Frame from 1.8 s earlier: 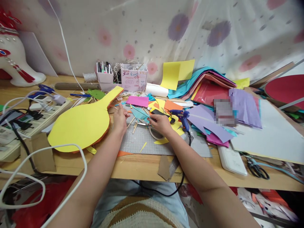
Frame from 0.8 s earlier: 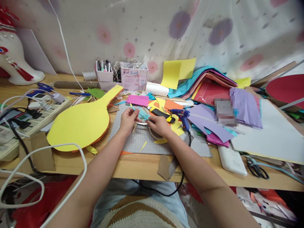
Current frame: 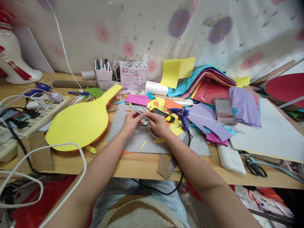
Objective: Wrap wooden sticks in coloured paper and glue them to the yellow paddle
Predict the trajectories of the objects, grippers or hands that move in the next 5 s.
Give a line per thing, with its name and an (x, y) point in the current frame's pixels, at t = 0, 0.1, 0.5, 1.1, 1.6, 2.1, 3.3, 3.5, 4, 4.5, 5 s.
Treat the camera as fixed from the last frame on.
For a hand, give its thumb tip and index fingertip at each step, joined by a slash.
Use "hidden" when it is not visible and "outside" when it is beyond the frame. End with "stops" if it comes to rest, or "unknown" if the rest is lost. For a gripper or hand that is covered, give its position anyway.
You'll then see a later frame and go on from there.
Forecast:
stick wrapped in teal paper: (140, 112) (141, 113) (141, 113) (142, 113) (142, 113) (139, 112) (138, 113) (137, 112) (135, 111) (132, 110) (130, 109)
left hand: (146, 114)/(144, 112) (146, 115)/(144, 110) (146, 115)/(144, 113) (144, 112)/(143, 112) (143, 111)/(144, 111) (136, 106)/(134, 117) (143, 111)/(140, 116) (141, 109)/(140, 115) (139, 108)/(136, 114) (138, 108)/(134, 113) (134, 106)/(133, 111)
right hand: (146, 117)/(143, 115) (147, 117)/(143, 115) (147, 118)/(143, 115) (148, 116)/(145, 115) (148, 116)/(145, 115) (148, 116)/(146, 114) (147, 117)/(147, 121) (146, 117)/(146, 122) (146, 116)/(145, 122) (146, 117)/(144, 122) (150, 125)/(152, 125)

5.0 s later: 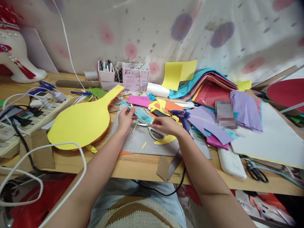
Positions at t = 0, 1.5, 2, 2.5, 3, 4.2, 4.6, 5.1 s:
stick wrapped in teal paper: (132, 110) (133, 113) (133, 111) (136, 111) (135, 111) hidden (120, 116) (135, 115)
white-handled scissors: (152, 129) (155, 115) (155, 114) (151, 119) (151, 119) (159, 115) (155, 119) (158, 121)
left hand: (136, 107)/(134, 112) (135, 110)/(136, 113) (135, 110)/(136, 110) (137, 111)/(138, 108) (140, 113)/(142, 113) unknown
right hand: (151, 126)/(153, 126) (154, 118)/(155, 119) (154, 119)/(160, 113) (147, 124)/(153, 122) (147, 125)/(153, 124) (158, 119)/(163, 119) (155, 124)/(159, 119) (138, 119)/(139, 125)

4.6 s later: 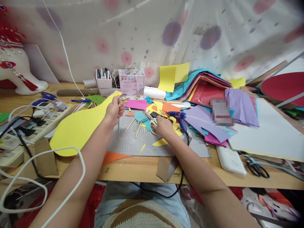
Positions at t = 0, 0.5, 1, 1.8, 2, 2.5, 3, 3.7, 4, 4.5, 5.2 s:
yellow paper paddle: (81, 129) (81, 129) (81, 129) (81, 129) (81, 129) (86, 129) (106, 126) (134, 123) (132, 123) stops
stick wrapped in teal paper: (119, 120) (133, 119) (132, 120) (133, 122) (130, 117) (111, 117) (136, 105) (135, 126) stops
left hand: (119, 95)/(117, 105) (121, 102)/(128, 111) (127, 109)/(129, 113) (131, 113)/(131, 115) (119, 104)/(119, 107) (83, 109)/(76, 115) unknown
right hand: (154, 126)/(157, 121) (136, 123)/(137, 128) (137, 127)/(139, 132) (137, 130)/(139, 129) (136, 129)/(139, 128) (109, 130)/(115, 129) (135, 117)/(140, 117) (148, 128)/(148, 127) stops

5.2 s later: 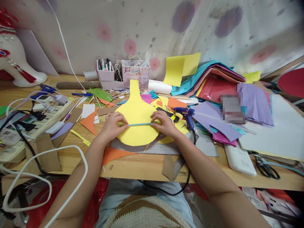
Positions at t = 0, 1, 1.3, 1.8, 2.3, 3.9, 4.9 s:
yellow paper paddle: (136, 119) (134, 118) (131, 115) (129, 119) (143, 122) stops
stick wrapped in teal paper: (139, 124) (136, 123) (137, 114) (147, 103) (145, 111) (139, 109) (138, 114)
blue hot glue gun: (187, 115) (187, 115) (187, 115) (187, 115) (187, 115) hidden (172, 107)
left hand: (128, 125)/(126, 125) (117, 112)/(115, 110) (114, 108)/(112, 105) (111, 112)/(108, 109) (124, 114)/(122, 110) (141, 108)/(140, 105) (140, 114)/(140, 110)
right hand: (151, 124)/(152, 124) (150, 123)/(152, 124) (154, 119)/(156, 120) (160, 112)/(161, 113) (158, 114)/(160, 115) unknown

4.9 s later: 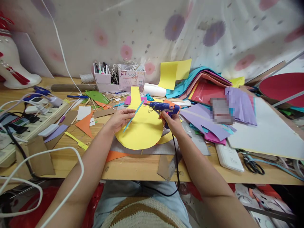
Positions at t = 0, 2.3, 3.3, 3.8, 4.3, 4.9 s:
yellow paper paddle: (139, 124) hidden (100, 113) (96, 116) (94, 116) (91, 116)
stick wrapped in teal paper: (133, 116) hidden (75, 100) (71, 103) hidden hidden
blue hot glue gun: (166, 109) (181, 115) (180, 116) stops
bare wooden stick: hidden hidden (137, 128) (137, 128) (136, 127) (158, 115)
right hand: (162, 111)/(161, 118) (176, 117)/(177, 117) (180, 125)/(188, 121) (147, 129)/(146, 128) (138, 128)/(136, 129) (158, 113)/(158, 113)

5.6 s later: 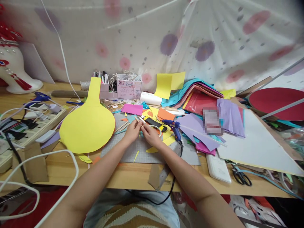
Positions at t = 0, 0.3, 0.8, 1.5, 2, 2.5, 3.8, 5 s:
creased lilac paper sheet: (231, 117) (231, 117) (231, 117) (229, 115) (230, 113) hidden (137, 115) (134, 124)
bare wooden stick: (141, 120) (132, 123) (130, 123) (137, 118) (141, 119) (134, 118) hidden (115, 118)
left hand: (142, 122)/(142, 125) (131, 115)/(132, 121) (133, 119)/(135, 123) (140, 120)/(142, 120) (146, 119)/(147, 120) (140, 117)/(141, 119) unknown
right hand: (141, 127)/(140, 131) (137, 132)/(139, 138) (139, 138)/(140, 143) (221, 123)/(226, 122) (237, 122)/(241, 123) unknown

